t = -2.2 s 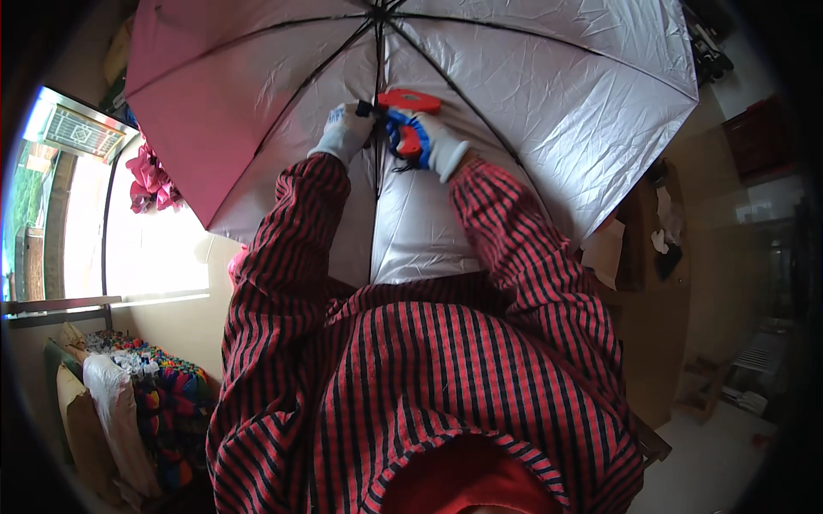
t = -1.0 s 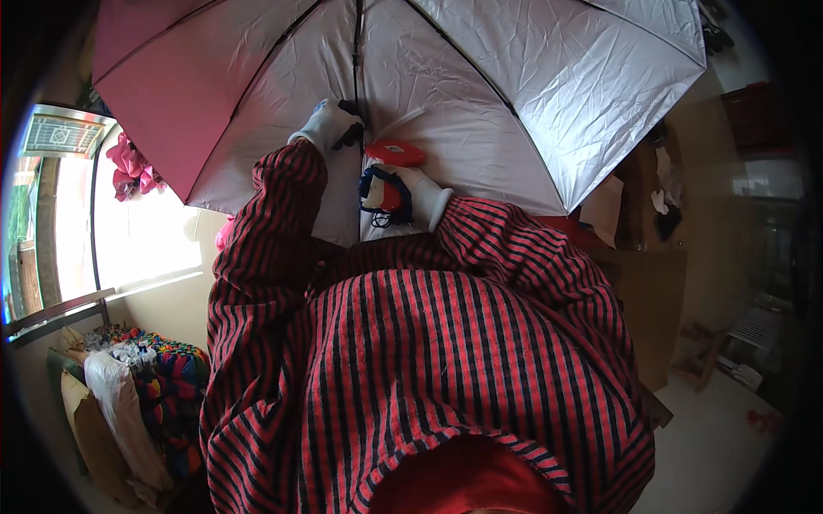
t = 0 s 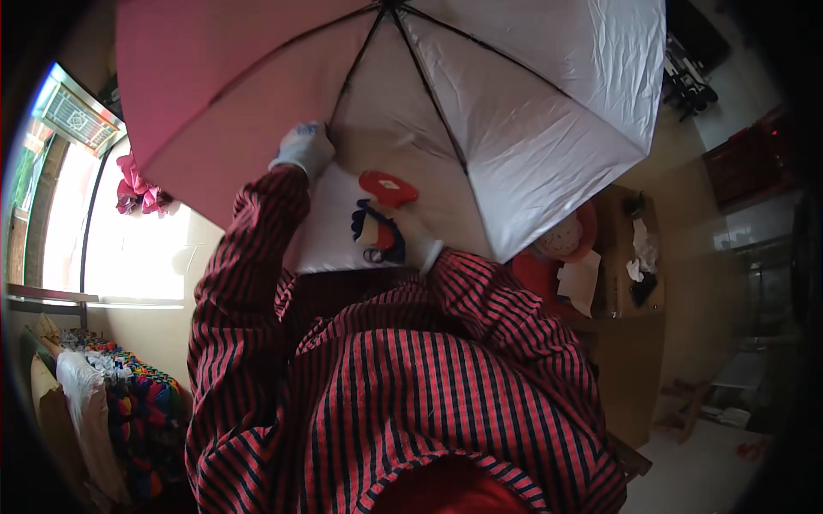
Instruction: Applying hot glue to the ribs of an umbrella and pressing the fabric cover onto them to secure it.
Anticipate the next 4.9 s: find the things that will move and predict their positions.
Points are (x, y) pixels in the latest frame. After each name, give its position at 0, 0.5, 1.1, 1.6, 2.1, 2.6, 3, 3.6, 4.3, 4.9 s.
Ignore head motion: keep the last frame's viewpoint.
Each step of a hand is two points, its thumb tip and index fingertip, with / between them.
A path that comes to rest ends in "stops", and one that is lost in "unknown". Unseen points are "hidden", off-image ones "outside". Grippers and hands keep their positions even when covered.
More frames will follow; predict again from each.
red tagging gun: (387, 197) (419, 176) (419, 176) (397, 146) stops
pink umbrella with silver lining: (392, 90) (383, 107) stops
left hand: (320, 144)/(320, 138) (295, 143)/(273, 126) (353, 208)/(347, 183) (362, 147)/(353, 143) stops
right hand: (376, 202)/(365, 205) (403, 184)/(402, 178) (403, 185)/(398, 178) (377, 151)/(378, 150) (373, 152)/(370, 153) (376, 146)/(368, 146) (378, 143)/(370, 145) (381, 156)/(373, 152) (373, 148)/(369, 154) (374, 144)/(374, 147)

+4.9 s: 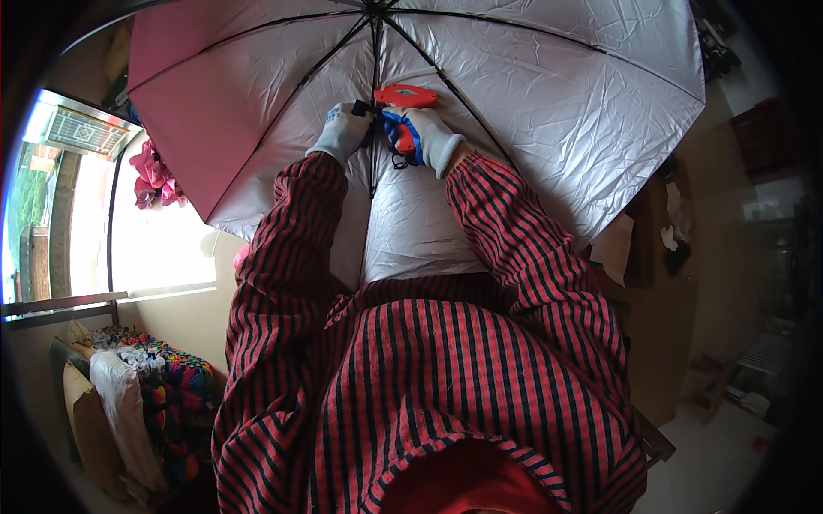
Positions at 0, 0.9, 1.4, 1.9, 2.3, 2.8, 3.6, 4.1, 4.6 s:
red tagging gun: (405, 105) (417, 168) (398, 202) (398, 203) (397, 204) (399, 201) (453, 175) (597, 234) hidden
pink umbrella with silver lining: (388, 71) (397, 90) (398, 116) (401, 117) (400, 117) (400, 109) (396, 48) (399, 50) (378, 54)
left hand: (368, 114)/(366, 113) (374, 119)/(366, 124) (379, 159)/(368, 159) (371, 162)/(366, 158) (373, 164)/(365, 164) (373, 163)/(366, 167) (325, 107)/(325, 117) (319, 1)/(361, 17) (346, 22)/(371, 11)
right hand: (387, 108)/(387, 111) (398, 172)/(398, 173) (377, 207)/(378, 210) (381, 205)/(383, 207) (376, 207)/(374, 213) (382, 206)/(375, 210) (439, 190)/(433, 194) (588, 236)/(586, 236) (553, 252)/(565, 242)

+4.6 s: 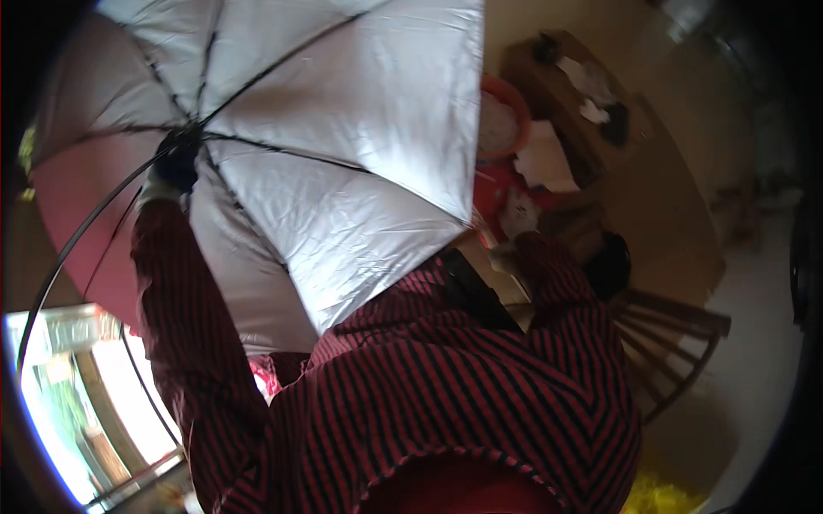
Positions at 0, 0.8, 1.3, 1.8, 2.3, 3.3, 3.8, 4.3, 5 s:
pink umbrella with silver lining: (231, 154) (68, 356) (112, 445) (130, 471) (106, 481) (117, 435) (161, 406) (178, 404) (170, 382)
left hand: (191, 149)/(201, 127) (33, 365)/(36, 347) (83, 443)/(82, 426) (108, 465)/(105, 451) (85, 445)/(77, 433) (133, 403)/(128, 388) (261, 400)/(268, 394) (203, 399)/(201, 390) (192, 404)/(182, 389)
right hand: (506, 206)/(512, 189) (504, 206)/(513, 184) (504, 186)/(515, 167) (416, 133)/(414, 108) (220, 353)/(219, 348) (234, 380)/(251, 389) (282, 324)/(293, 337) (303, 345)/(308, 337) (215, 361)/(188, 332)

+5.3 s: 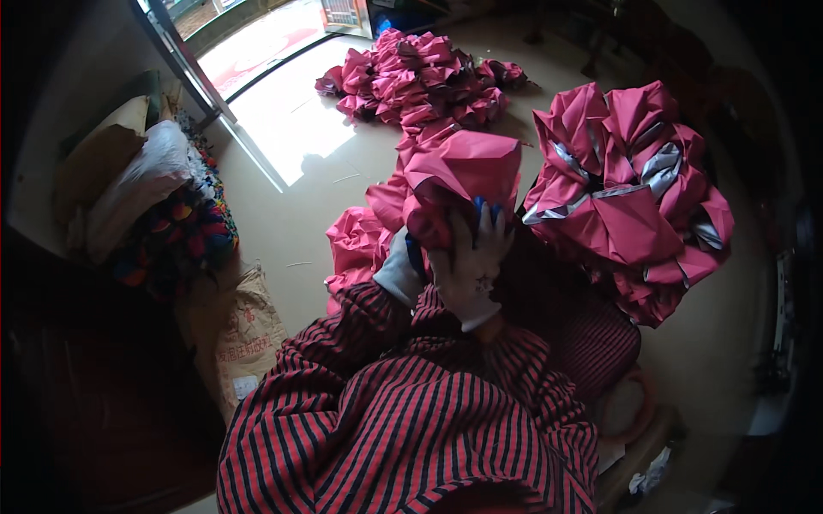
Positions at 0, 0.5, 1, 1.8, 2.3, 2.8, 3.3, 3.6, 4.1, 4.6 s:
pink umbrella with silver lining: (450, 190) (420, 228) (397, 12) hidden hidden hidden hidden hidden hidden hidden
pink umbrella with silver lining: (354, 247) (354, 247) (354, 247) (354, 247) (365, 244) (403, 172) (482, 161) (573, 185) (582, 242) (506, 205)
left hand: (435, 238)/(437, 216) (421, 265)/(429, 245) (399, 41)/(382, 35) (334, 294)/(312, 305) (392, 279)/(389, 267) (384, 98)/(387, 102) (541, 6)/(542, 13) (585, 92)/(586, 71) (518, 247)/(518, 238) (349, 149)/(355, 137)
right hand: (430, 251)/(457, 210) (526, 274)/(529, 257) (528, 294)/(530, 287) (546, 320)/(547, 317) (547, 316)/(546, 313) (540, 291)/(546, 286) (469, 261)/(459, 264) (522, 267)/(519, 282) (518, 279)/(510, 293) (535, 290)/(520, 292)

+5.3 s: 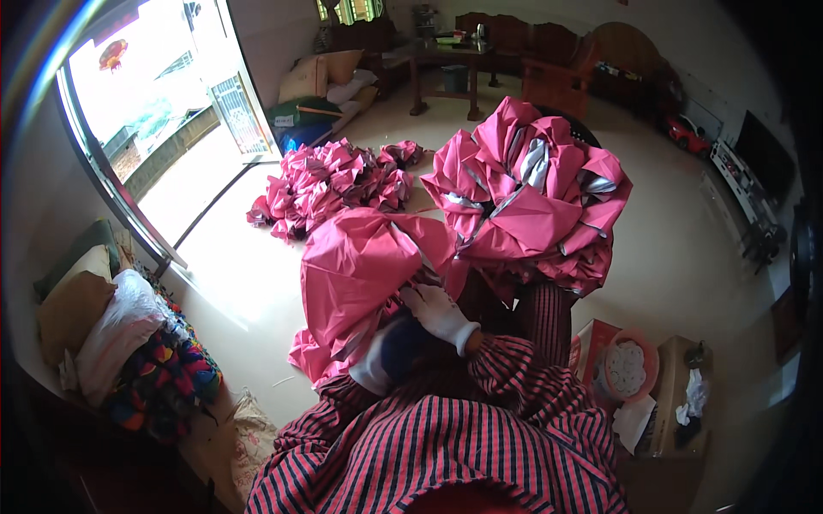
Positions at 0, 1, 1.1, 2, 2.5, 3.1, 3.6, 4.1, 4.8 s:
pink umbrella with silver lining: (366, 276) (324, 275) (353, 296) (287, 104) (283, 173) (281, 185) (248, 164) (244, 160) (231, 143)
left hand: (427, 352)/(430, 339) (358, 275)/(371, 274) (365, 282)/(376, 280) (281, 119)/(298, 114) (281, 180)/(289, 182) (294, 189)/(309, 185) (280, 184)/(301, 182) (281, 185)/(299, 188) (239, 146)/(249, 147)
right hand: (406, 288)/(411, 302) (380, 325)/(379, 338) (386, 313)/(388, 322) (405, 277)/(394, 303) (399, 314)/(392, 338) (407, 349)/(406, 360) (405, 336)/(409, 346) (407, 300)/(404, 318) (388, 314)/(386, 340)

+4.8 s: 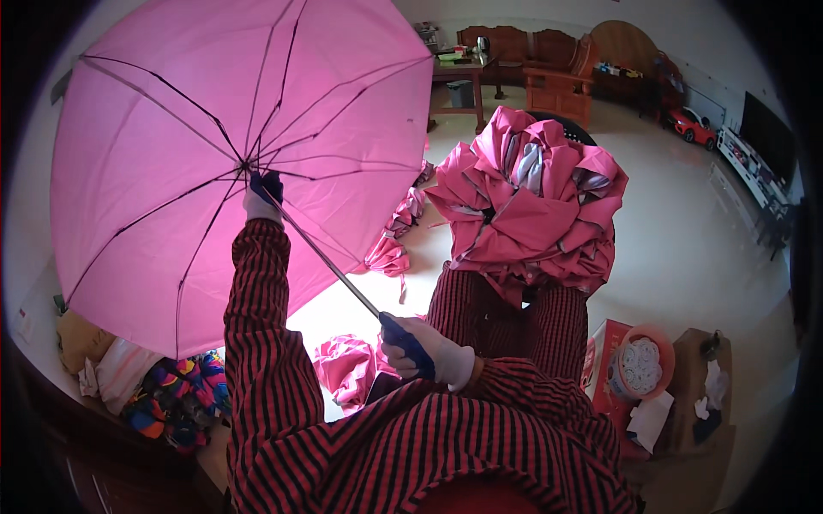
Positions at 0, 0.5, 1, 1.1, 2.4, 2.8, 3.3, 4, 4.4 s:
pink umbrella with silver lining: (244, 167) (230, 169) (250, 124) (257, 109) (325, 105) (505, 187) (518, 202) (511, 225) (514, 232)
left hand: (252, 169)/(262, 170) (232, 135)/(244, 138) (256, 99)/(272, 105) (271, 91)/(290, 98) (323, 76)/(323, 89) (501, 176)/(500, 183) (521, 196)/(518, 198) (457, 289)/(444, 270) (469, 311)/(463, 297)
right hand: (390, 315)/(388, 339) (381, 322)/(376, 347) (372, 300)/(370, 341) (382, 282)/(377, 315) (398, 280)/(393, 268) (523, 292)/(542, 270) (543, 300)/(547, 286) (543, 299)/(552, 285) (544, 300)/(545, 293)

